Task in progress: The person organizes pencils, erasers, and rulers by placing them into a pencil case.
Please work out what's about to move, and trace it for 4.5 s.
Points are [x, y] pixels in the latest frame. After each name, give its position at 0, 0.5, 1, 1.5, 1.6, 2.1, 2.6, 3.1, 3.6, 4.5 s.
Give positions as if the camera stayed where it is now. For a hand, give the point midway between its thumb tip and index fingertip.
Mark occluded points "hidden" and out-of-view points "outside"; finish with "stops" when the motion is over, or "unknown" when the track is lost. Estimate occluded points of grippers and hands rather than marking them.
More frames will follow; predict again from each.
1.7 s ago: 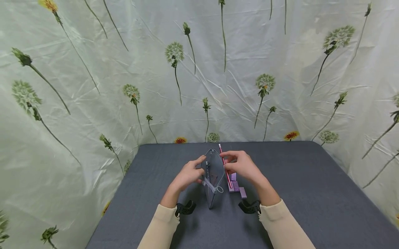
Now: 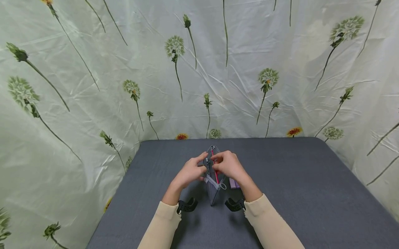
red pencil: [216, 169] [216, 171] [206, 170] stops
purple eraser: hidden hidden hidden [237, 166] [237, 166] [237, 166] [237, 166] [237, 166] [237, 167] [235, 156]
right hand: [210, 164] [210, 166] [219, 155] [231, 154] [234, 155] [240, 158] [240, 164] [238, 168] [239, 169] [236, 158]

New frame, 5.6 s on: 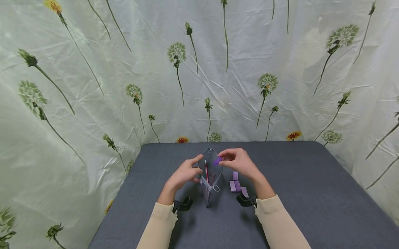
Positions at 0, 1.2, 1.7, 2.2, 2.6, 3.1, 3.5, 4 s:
purple eraser: [218, 161] [210, 172] hidden hidden hidden hidden hidden hidden
right hand: [217, 161] [208, 175] [205, 167] [211, 162] [219, 163] [233, 176] [240, 186] [242, 192]

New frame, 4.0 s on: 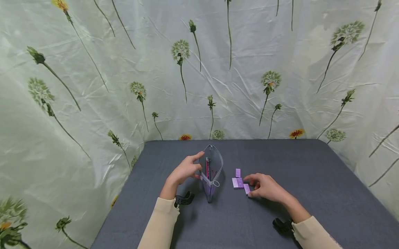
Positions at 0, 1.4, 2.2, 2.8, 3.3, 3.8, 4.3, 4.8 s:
purple eraser: [247, 189] [248, 189] [248, 189] [245, 183] [241, 178] [238, 174] [232, 170] [222, 165]
right hand: [245, 189] [245, 193] [246, 192] [243, 185] [240, 180] [236, 176] [229, 171] [219, 167]

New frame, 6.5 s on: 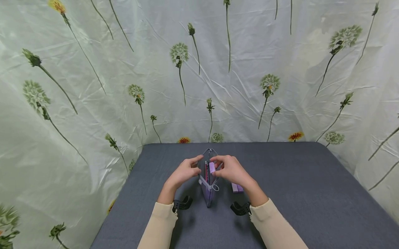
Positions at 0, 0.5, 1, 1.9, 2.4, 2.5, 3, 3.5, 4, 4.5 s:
purple eraser: [212, 167] [212, 169] [208, 180] stops
right hand: [209, 169] [209, 170] [208, 163] [224, 161] [231, 167] [232, 168] [234, 172] [234, 175] [235, 176] [237, 177]

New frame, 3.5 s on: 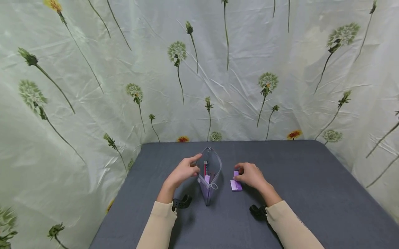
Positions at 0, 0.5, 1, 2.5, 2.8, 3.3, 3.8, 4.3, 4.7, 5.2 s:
purple eraser: [236, 175] [236, 174] [237, 173] [237, 169] [237, 169] [237, 167] [234, 164] [223, 164] [215, 166] [208, 168]
right hand: [233, 174] [234, 174] [235, 176] [235, 171] [235, 170] [235, 168] [231, 166] [221, 165] [212, 168] [205, 170]

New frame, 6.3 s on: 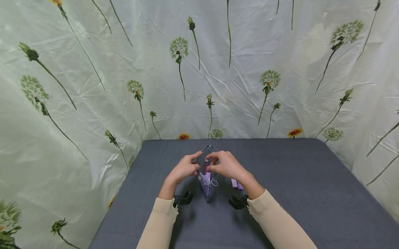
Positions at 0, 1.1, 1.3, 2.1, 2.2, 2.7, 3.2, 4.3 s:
right hand: [205, 165] [226, 166] [230, 170] [236, 182] [236, 182] [236, 183] stops

